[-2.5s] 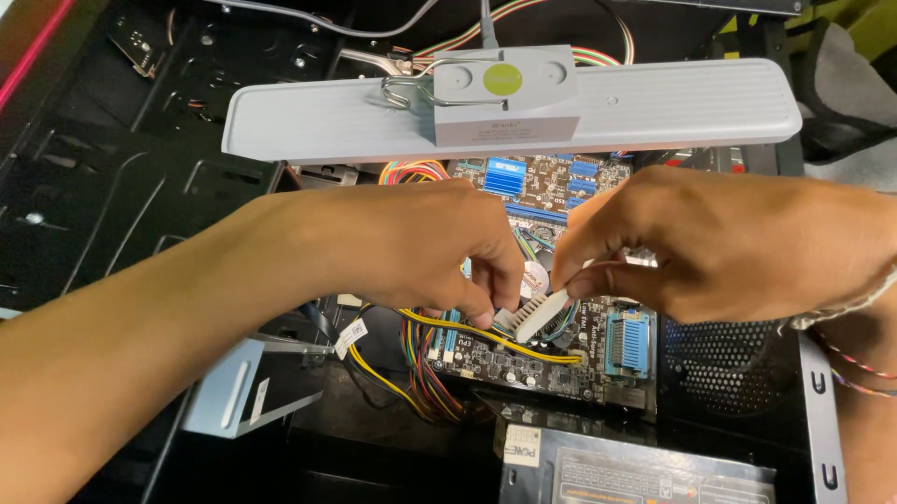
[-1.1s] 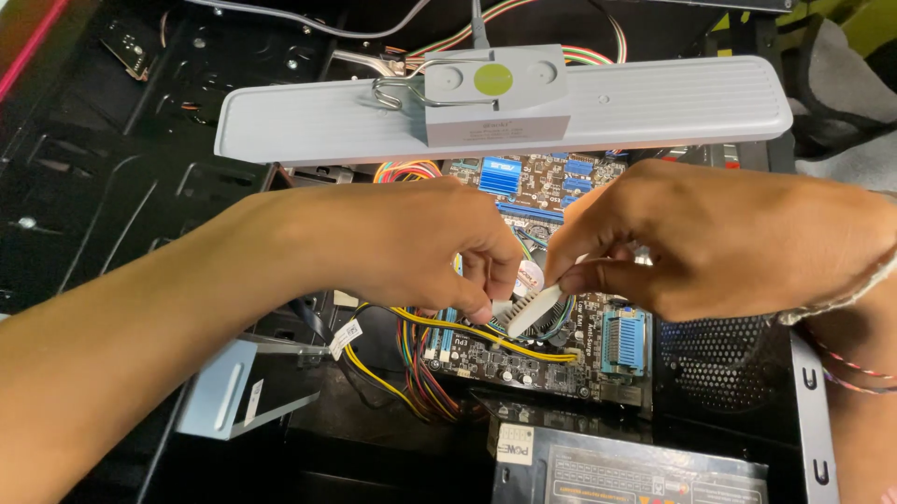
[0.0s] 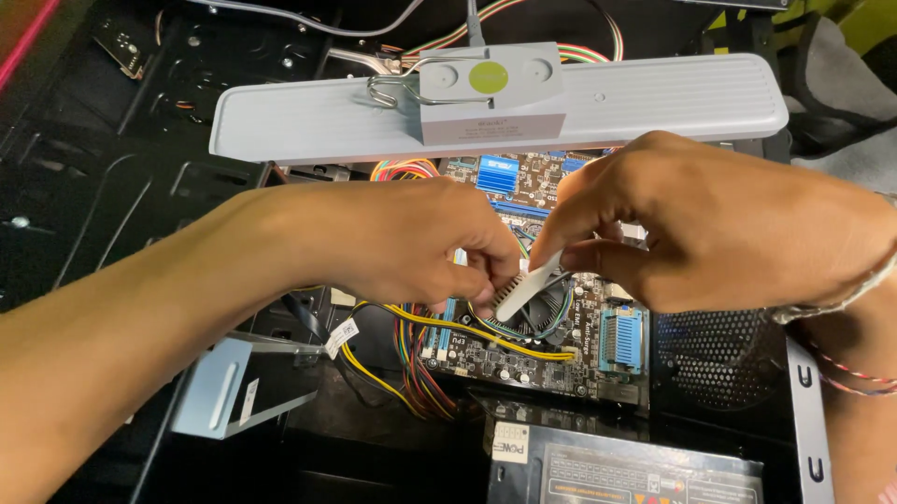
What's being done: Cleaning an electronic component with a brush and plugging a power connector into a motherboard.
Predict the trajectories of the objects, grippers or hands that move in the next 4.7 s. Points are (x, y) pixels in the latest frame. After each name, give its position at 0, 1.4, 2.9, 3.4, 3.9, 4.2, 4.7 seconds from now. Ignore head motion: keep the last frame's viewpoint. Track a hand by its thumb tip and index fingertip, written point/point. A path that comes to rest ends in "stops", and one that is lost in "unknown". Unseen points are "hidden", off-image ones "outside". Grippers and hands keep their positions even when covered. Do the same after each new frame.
small white cleaning brush: (528, 288) (525, 323) (529, 312) (530, 305) (530, 307) (530, 313) (532, 314)
left hand: (486, 292)/(469, 315) (488, 289)/(488, 317) (483, 288)/(487, 310) (481, 302)/(478, 321) (479, 289)/(479, 312) (499, 287)/(492, 310) (495, 277)/(499, 314)
right hand: (581, 261)/(533, 274) (559, 287)/(525, 303) (577, 268)/(538, 286) (581, 265)/(547, 284) (577, 267)/(544, 290) (568, 276)/(537, 290) (577, 271)/(532, 293)

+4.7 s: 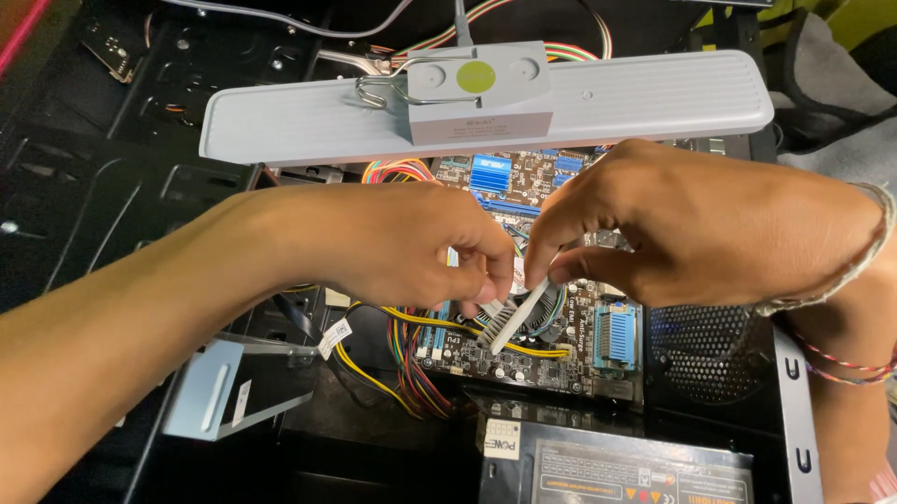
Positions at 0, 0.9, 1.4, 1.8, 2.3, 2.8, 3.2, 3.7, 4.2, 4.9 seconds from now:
small white cleaning brush: (521, 312) (513, 312) (516, 310) (516, 296) (527, 291) (520, 297) (519, 304) (517, 309) stops
left hand: (485, 276)/(489, 312) (492, 283)/(480, 296) (478, 294)/(476, 305) (473, 292)/(478, 313) (479, 291)/(473, 320) (474, 286)/(481, 310) (480, 295)/(483, 311) (491, 284)/(493, 301) stops
right hand: (565, 269)/(521, 291) (551, 275)/(526, 292) (557, 271)/(527, 291) (570, 250)/(526, 274) (596, 248)/(551, 271) (578, 256)/(536, 268) (564, 260)/(525, 281) (562, 271)/(524, 283) (567, 279)/(533, 289) (577, 272)/(543, 286)

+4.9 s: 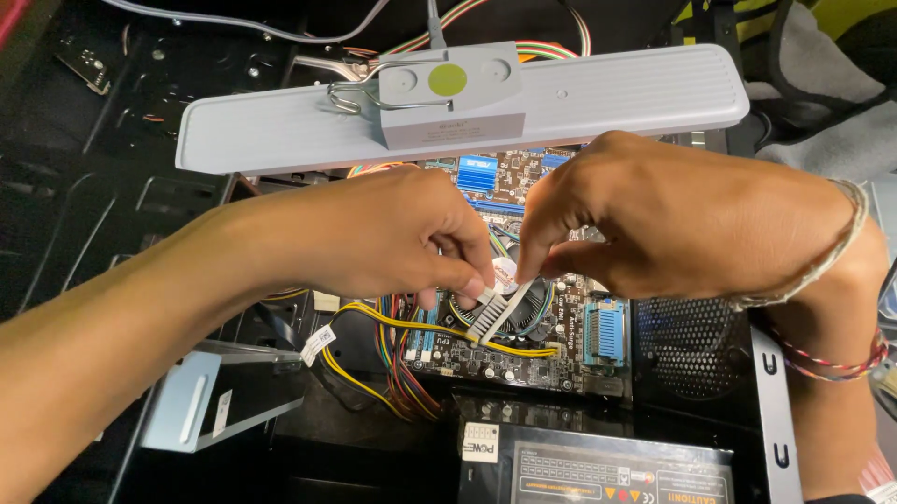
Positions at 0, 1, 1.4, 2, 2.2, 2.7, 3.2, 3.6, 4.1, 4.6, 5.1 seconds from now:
white fan power connector with wires: (485, 295) (467, 322) (482, 296) (474, 316) (470, 319) (478, 300) (482, 299) (486, 295) (483, 302) (478, 304) (475, 329)
left hand: (478, 287)/(473, 306) (453, 313)/(443, 335) (467, 289)/(468, 306) (462, 305)/(461, 324) (459, 310)/(460, 325) (463, 288)/(469, 302) (466, 288)/(472, 300) (476, 283)/(479, 294) (470, 291)/(476, 303) (466, 292)/(471, 307) (466, 327)/(481, 318)
right hand: (560, 269)/(526, 284) (574, 253)/(530, 273) (566, 262)/(533, 283) (567, 259)/(526, 280) (569, 257)/(531, 280) (570, 259)/(529, 280) (560, 266)/(524, 285) (549, 276)/(518, 293) (551, 268)/(522, 288) (565, 259)/(524, 275) (577, 257)/(535, 279)

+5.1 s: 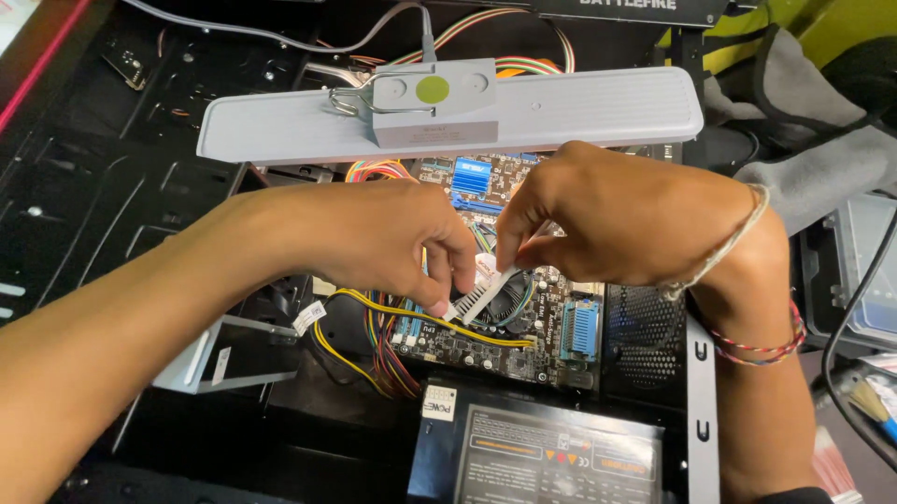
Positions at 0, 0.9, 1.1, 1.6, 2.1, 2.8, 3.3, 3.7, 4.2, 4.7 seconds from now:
small white cleaning brush: (491, 293) (475, 281) (469, 283) (468, 291) (468, 292) (472, 286) (466, 274) (476, 287) (489, 292) (471, 273)
white fan power connector with wires: (450, 312) (432, 283) (424, 288) (440, 284) (442, 292) (435, 288) (428, 283) (437, 296) (441, 308) (433, 290)
left hand: (441, 308)/(457, 303) (409, 288)/(426, 289) (395, 293)/(425, 295) (422, 295)/(432, 288) (428, 305)/(437, 290) (424, 284)/(412, 296) (412, 283)/(397, 309) (421, 284)/(411, 309) (432, 308)/(421, 310) (420, 293)/(409, 291)
right hand: (545, 251)/(507, 270) (521, 250)/(513, 265) (515, 251)/(495, 266) (504, 267)/(492, 282) (514, 261)/(486, 282) (524, 251)/(497, 273) (521, 240)/(499, 258) (532, 251)/(504, 272) (546, 252)/(518, 279) (539, 234)/(509, 251)

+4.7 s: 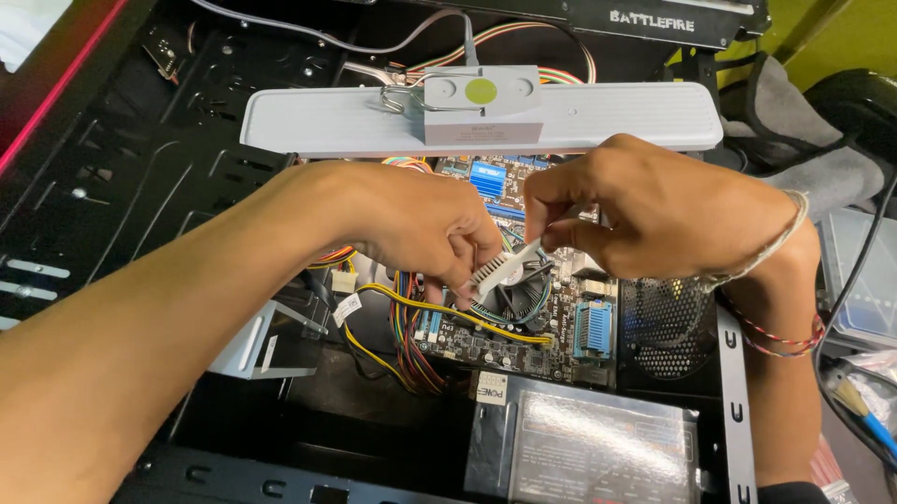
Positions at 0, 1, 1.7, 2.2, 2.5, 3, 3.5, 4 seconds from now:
small white cleaning brush: (509, 266) (512, 290) (509, 290) (523, 281) (509, 284) (519, 293) (511, 274) (511, 275)
white fan power connector with wires: (472, 281) (501, 278) (503, 275) (477, 279) (481, 284) (470, 274) (468, 278) (473, 283)
left hand: (458, 285)/(450, 282) (494, 278)/(495, 282) (495, 276)/(493, 279) (465, 273)/(462, 286) (470, 278)/(470, 292) (452, 272)/(463, 278) (434, 265)/(462, 283) (435, 259)/(473, 283)
right hand: (577, 229)/(547, 245) (571, 247)/(529, 270) (564, 250)/(520, 266) (590, 239)/(553, 264) (570, 251)/(541, 269) (581, 255)/(565, 285) (569, 256)/(564, 270) (565, 257)/(561, 271)

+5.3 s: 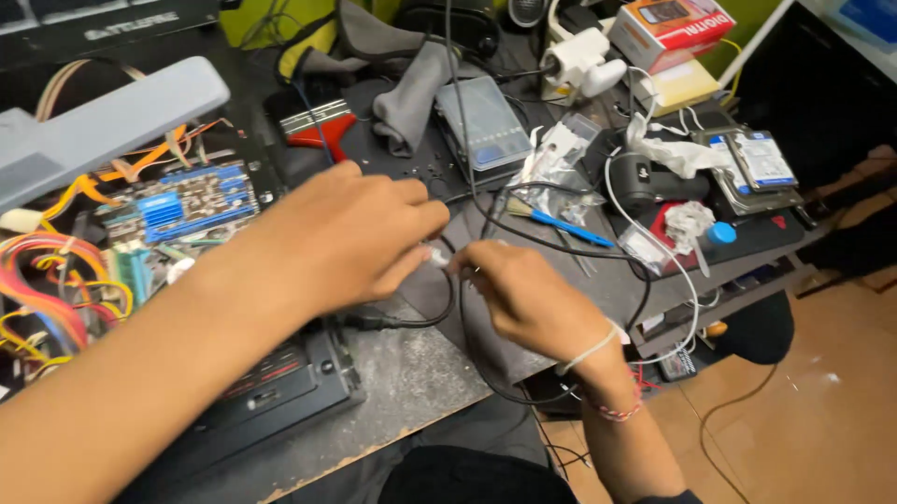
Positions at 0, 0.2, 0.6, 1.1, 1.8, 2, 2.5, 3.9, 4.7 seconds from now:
small white cleaning brush: (439, 258) (457, 270) (491, 292) (491, 292) (491, 292) (491, 292) (491, 292) hidden hidden
metal tweezers: (575, 253) (575, 253) (575, 253) (575, 253) (575, 253) hidden hidden (105, 182) (183, 195)
black cable: (596, 253) (596, 253) (596, 253) (601, 253) (520, 216) (517, 206) (567, 211) stops
red-handled paintbrush with white tip: hidden (562, 289) (553, 282) (532, 281) (532, 281) (532, 281) (543, 312) (531, 295) (531, 295)
left hand: (424, 254)/(416, 240) (458, 284)/(451, 271) (472, 297)/(460, 292) (512, 292)/(534, 261) (348, 186)/(371, 204) (345, 213)/(367, 220) (433, 206)/(445, 234) (122, 368)/(152, 299) (97, 306)/(118, 306)
right hand: (484, 285)/(453, 274) (485, 309)/(472, 298) (552, 277)/(558, 277) (592, 266)/(590, 263) (474, 246)/(473, 221) (461, 232)/(451, 222) (525, 311)/(583, 358) (73, 242)/(70, 237) (127, 231)/(104, 216)

